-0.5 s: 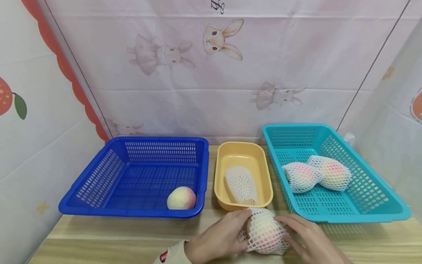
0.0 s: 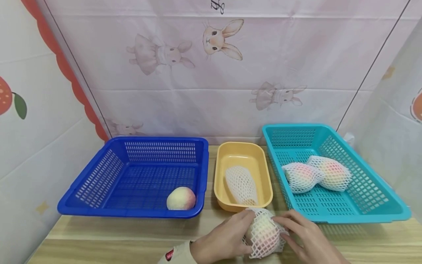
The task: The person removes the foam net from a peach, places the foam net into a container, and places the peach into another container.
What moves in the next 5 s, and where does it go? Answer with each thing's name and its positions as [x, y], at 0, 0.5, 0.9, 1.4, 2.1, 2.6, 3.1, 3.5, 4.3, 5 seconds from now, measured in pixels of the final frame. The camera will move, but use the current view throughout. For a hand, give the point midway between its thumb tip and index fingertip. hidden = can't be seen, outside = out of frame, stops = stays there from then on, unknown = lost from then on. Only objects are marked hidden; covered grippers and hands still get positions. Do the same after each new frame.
pale yellow-pink peach: [263, 233] [263, 233] [261, 232] [245, 231] [223, 231] [218, 222] [196, 193] [187, 179] [168, 177] [168, 181]
white foam net: [265, 233] [265, 233] [264, 233] [261, 233] [260, 236] [258, 227] [253, 200] [249, 183] [248, 151] [245, 159]
left hand: [251, 235] [251, 235] [248, 236] [243, 233] [225, 234] [221, 223] [199, 192] [191, 181] [166, 180] [166, 181]
right hand: [272, 227] [270, 226] [272, 226] [273, 229] [273, 229] [273, 220] [268, 193] [265, 174] [257, 149] [248, 159]

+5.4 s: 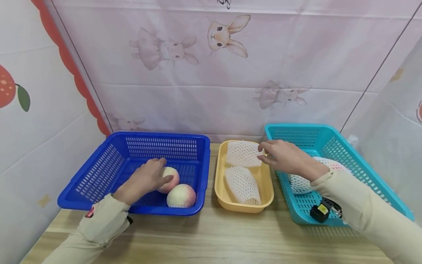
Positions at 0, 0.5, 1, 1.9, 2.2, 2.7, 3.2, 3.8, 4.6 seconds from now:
deep pink peach: [300, 184] [300, 184] [300, 184] [307, 178] [308, 178] [310, 179] [312, 184] [314, 190] [310, 192]
white foam net: [299, 186] [299, 186] [299, 186] [307, 179] [309, 178] [310, 178] [313, 183] [314, 190] [310, 191]
left hand: [166, 171] [179, 169] [208, 175] [271, 197] [288, 200] [292, 202] stops
right hand: [255, 156] [268, 157] [285, 163] [303, 174] [303, 177] [302, 178] [300, 182] [303, 191] [300, 190]

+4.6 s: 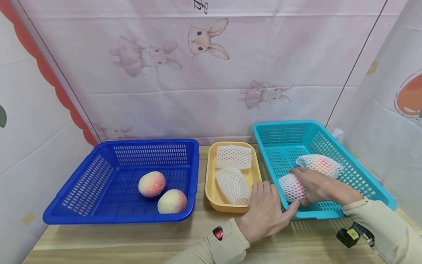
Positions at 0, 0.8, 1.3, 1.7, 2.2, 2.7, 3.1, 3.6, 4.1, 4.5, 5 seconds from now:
deep pink peach: [293, 188] [293, 185] [294, 183] [295, 183] [291, 186] [257, 220] [234, 237] [233, 239] [235, 240] [247, 234] [253, 230]
white foam net: [291, 188] [291, 185] [292, 183] [293, 183] [288, 186] [254, 220] [232, 237] [231, 239] [232, 240] [244, 234] [250, 231]
left hand: [281, 200] [279, 199] [279, 199] [274, 197] [246, 196] [220, 215] [206, 235] [205, 235] [205, 237] [203, 234] [225, 220]
right hand: [289, 187] [284, 185] [286, 183] [287, 183] [280, 185] [250, 217] [227, 235] [224, 238] [227, 236] [242, 234] [261, 229]

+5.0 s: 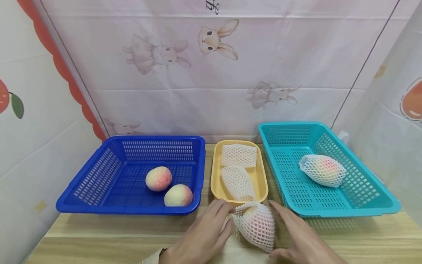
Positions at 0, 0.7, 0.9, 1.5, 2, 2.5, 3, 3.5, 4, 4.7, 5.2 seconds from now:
deep pink peach: [257, 225] [257, 226] [257, 227] [257, 227] [245, 227] [229, 224] [219, 217] [191, 201] [144, 184] [132, 188] [137, 191]
white foam net: [255, 226] [256, 226] [257, 228] [260, 227] [257, 229] [264, 223] [259, 228] [256, 206] [251, 180] [232, 183] [235, 183]
left hand: [231, 215] [247, 218] [245, 228] [248, 227] [243, 226] [231, 227] [218, 219] [189, 202] [147, 180] [136, 186] [142, 188]
right hand: [264, 226] [266, 249] [267, 248] [271, 244] [277, 239] [286, 236] [285, 236] [283, 219] [269, 196] [232, 187] [230, 196]

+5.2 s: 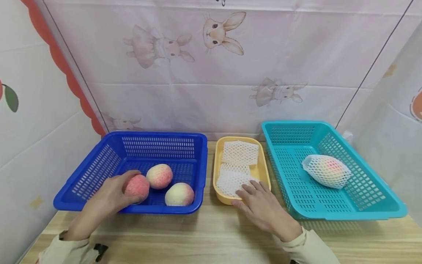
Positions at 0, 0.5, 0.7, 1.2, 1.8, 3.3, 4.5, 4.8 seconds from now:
yellow peach with pink blush: [330, 171] [330, 171] [330, 171] [330, 171] [330, 171] [324, 169] [320, 174] [318, 174]
white foam net: [327, 171] [327, 171] [327, 171] [327, 171] [327, 171] [321, 169] [317, 174] [315, 174]
left hand: [142, 186] [142, 186] [140, 186] [145, 176] [195, 166] [289, 197] [284, 197] [284, 196]
right hand: [232, 196] [245, 173] [257, 170] [278, 164] [306, 158] [319, 167] [318, 175] [317, 174]

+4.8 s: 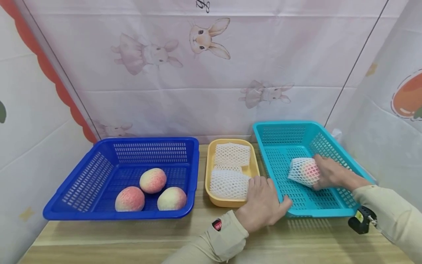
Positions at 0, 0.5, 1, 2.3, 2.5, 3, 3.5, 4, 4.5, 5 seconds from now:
yellow peach with pink blush: [308, 172] [306, 172] [305, 167] [273, 195] [262, 210] [242, 242] [240, 237] [246, 229] stops
white foam net: [304, 172] [302, 172] [300, 168] [266, 196] [255, 211] [236, 243] [234, 239] [241, 229] [245, 229] [247, 230]
left hand: [275, 195] [274, 192] [260, 189] [223, 193] [218, 201] [211, 217] [212, 218] [215, 221] [226, 227] [233, 228]
right hand: [308, 173] [306, 171] [303, 168] [270, 192] [259, 207] [236, 235] [235, 236] [248, 229] [266, 229] [263, 227]

